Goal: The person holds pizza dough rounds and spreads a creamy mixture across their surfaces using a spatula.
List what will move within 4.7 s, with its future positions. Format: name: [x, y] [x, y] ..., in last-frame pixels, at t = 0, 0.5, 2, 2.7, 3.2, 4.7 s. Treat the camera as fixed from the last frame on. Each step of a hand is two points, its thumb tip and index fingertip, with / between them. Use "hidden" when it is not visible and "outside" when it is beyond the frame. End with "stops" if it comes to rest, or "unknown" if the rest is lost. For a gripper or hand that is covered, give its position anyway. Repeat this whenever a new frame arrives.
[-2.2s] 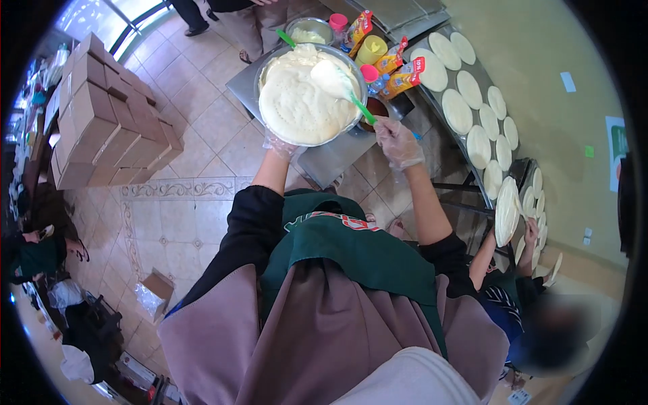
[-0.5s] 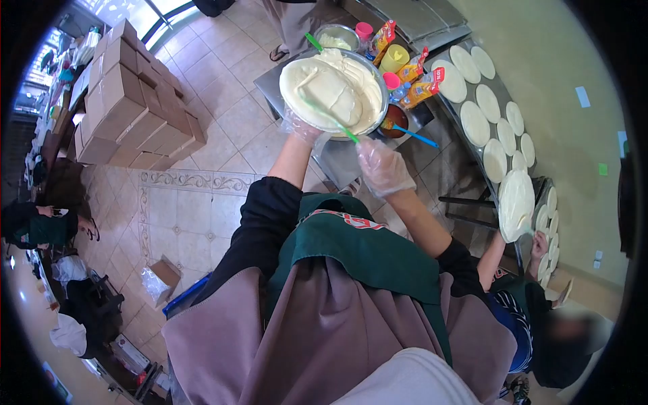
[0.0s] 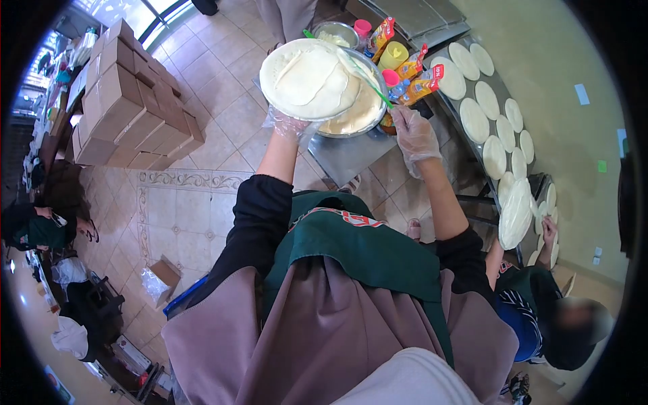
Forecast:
green-handled spatula: [369, 83] [339, 106] [311, 102] [306, 118] [309, 106] [338, 108]
cream-coated pizza dough round: [309, 79] hidden [289, 71] [303, 83] [320, 80] [334, 93]
right hand: [395, 111]/[396, 112] [368, 137]/[365, 127] [347, 127]/[352, 136] [339, 143]/[344, 144] [341, 135]/[347, 138] [380, 116]/[387, 118]

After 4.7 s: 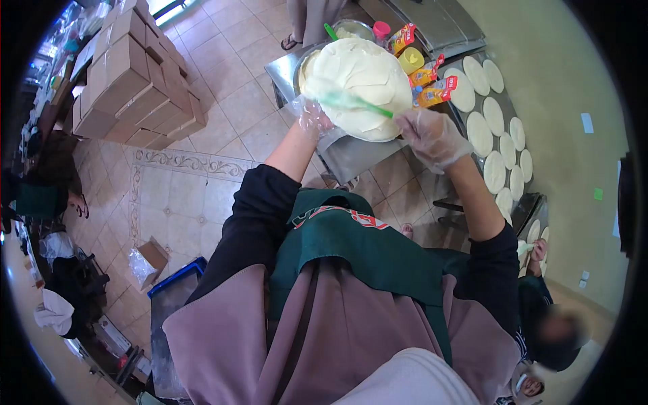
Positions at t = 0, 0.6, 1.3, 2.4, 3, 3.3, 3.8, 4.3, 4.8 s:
green-handled spatula: [362, 104] [367, 107] [366, 94] [393, 101] [401, 91] [404, 86] [403, 87] [411, 71] [357, 76]
cream-coated pizza dough round: [358, 89] [348, 72] [298, 52] hidden hidden hidden hidden hidden [347, 95]
left hand: [318, 63]/[347, 56] [313, 49]/[343, 41] [261, 51]/[289, 32] unknown
right hand: [404, 118]/[410, 120] [406, 124]/[410, 128] [395, 126]/[398, 134] [408, 132]/[404, 139] [414, 132]/[403, 142] [416, 122]/[403, 135] [414, 124]/[402, 135] [426, 109]/[415, 121] [381, 105]/[384, 112]

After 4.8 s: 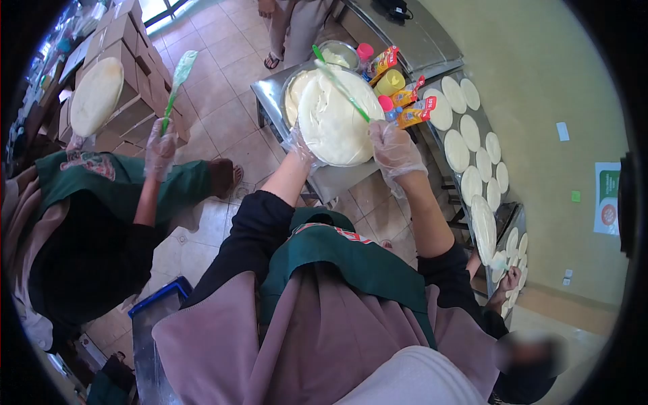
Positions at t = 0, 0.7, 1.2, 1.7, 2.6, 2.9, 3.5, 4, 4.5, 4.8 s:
green-handled spatula: [350, 98] [360, 132] [370, 133] [385, 136] [379, 166] [422, 169] [394, 177] [385, 180] [390, 174] [420, 172]
cream-coated pizza dough round: [339, 115] [351, 128] hidden hidden [378, 138] [382, 140] hidden hidden [383, 101] [387, 104]
left hand: [311, 96]/[338, 90] [324, 105]/[347, 100] unknown
right hand: [372, 126]/[373, 132] [374, 161]/[376, 166] [388, 160]/[389, 164] [402, 166]/[402, 170] [397, 201]/[395, 205] [430, 194]/[424, 196] [411, 213]/[407, 213] [404, 214]/[401, 215] [401, 213]/[394, 218] [418, 205]/[409, 209]

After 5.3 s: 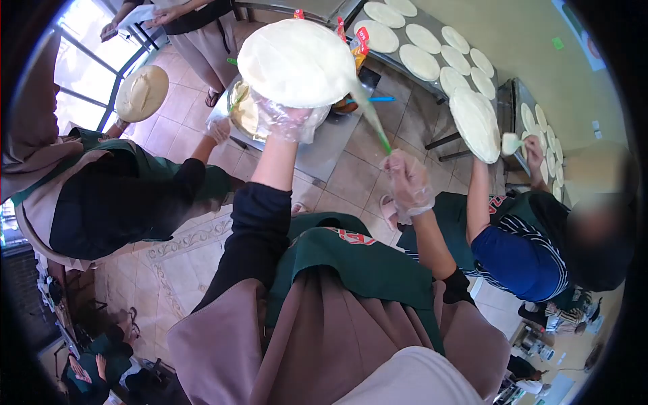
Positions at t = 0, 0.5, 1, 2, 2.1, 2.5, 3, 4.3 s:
green-handled spatula: [373, 118] [382, 182] [392, 216] [232, 91] [258, 104] [370, 107] [439, 298] [496, 337]
cream-coated pizza dough round: [297, 64] [310, 125] [307, 157] [231, 114] [237, 108] [315, 102] [390, 239] [487, 337]
left hand: [259, 76]/[279, 58] [264, 137]/[285, 113] [274, 156]/[296, 135] [208, 108]/[225, 88] [216, 100]/[234, 81] [292, 94]/[312, 82] [379, 222]/[403, 220] [497, 326]/[493, 336]
right hand: [392, 158]/[386, 165] [394, 215]/[386, 225] [388, 247]/[376, 256] [247, 122]/[247, 150] [270, 141]/[268, 162] [377, 148]/[361, 168] [432, 330]/[415, 331] [489, 355]/[482, 360]

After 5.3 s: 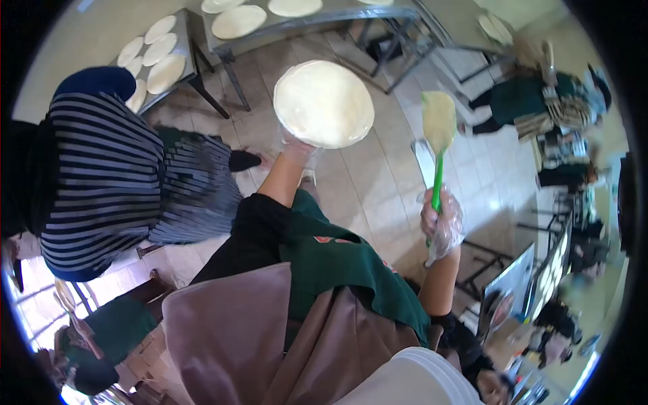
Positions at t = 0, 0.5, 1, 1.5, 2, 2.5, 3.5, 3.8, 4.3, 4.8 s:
green-handled spatula: [439, 154] [417, 4] outside outside outside outside outside outside outside outside
cream-coated pizza dough round: [324, 104] [254, 19] hidden hidden hidden hidden hidden [335, 5] stops
pizza dough round with cream dollop: [376, 2] [376, 2] [376, 2] [376, 2] outside [369, 4] outside outside stops
left hand: [286, 94]/[315, 79] [228, 14]/[238, 6] unknown
right hand: [448, 184]/[429, 200] [425, 23]/[412, 29] outside/[407, 3] outside outside outside outside outside outside outside

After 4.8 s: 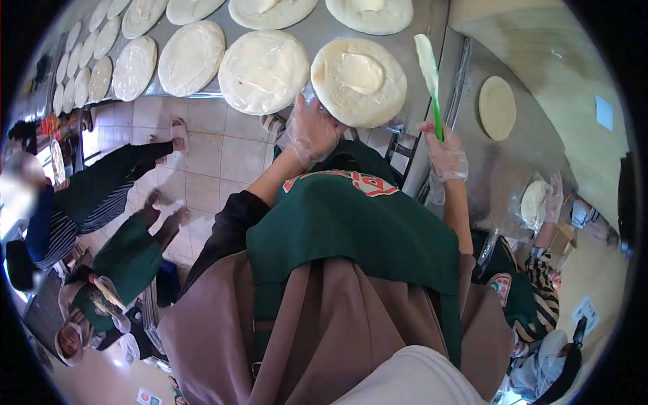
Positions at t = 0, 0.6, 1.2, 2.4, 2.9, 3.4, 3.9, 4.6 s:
green-handled spatula: [433, 91] [350, 1] [195, 130] [414, 68] [305, 113] [189, 179] [216, 141] [175, 149]
pizza dough round with cream dollop: [358, 82] [355, 96] [338, 101] [332, 63] [250, 56] hidden hidden hidden
left hand: [304, 93]/[336, 89] [329, 83]/[352, 74] [309, 100]/[329, 93] [262, 46]/[312, 21] [219, 65]/[250, 30] unknown
right hand: [427, 132]/[422, 130] [353, 59]/[345, 61] [225, 149]/[230, 155] [437, 135]/[432, 133] [374, 158]/[380, 160] [261, 198]/[270, 225] [293, 168]/[298, 190] [249, 164]/[261, 198]

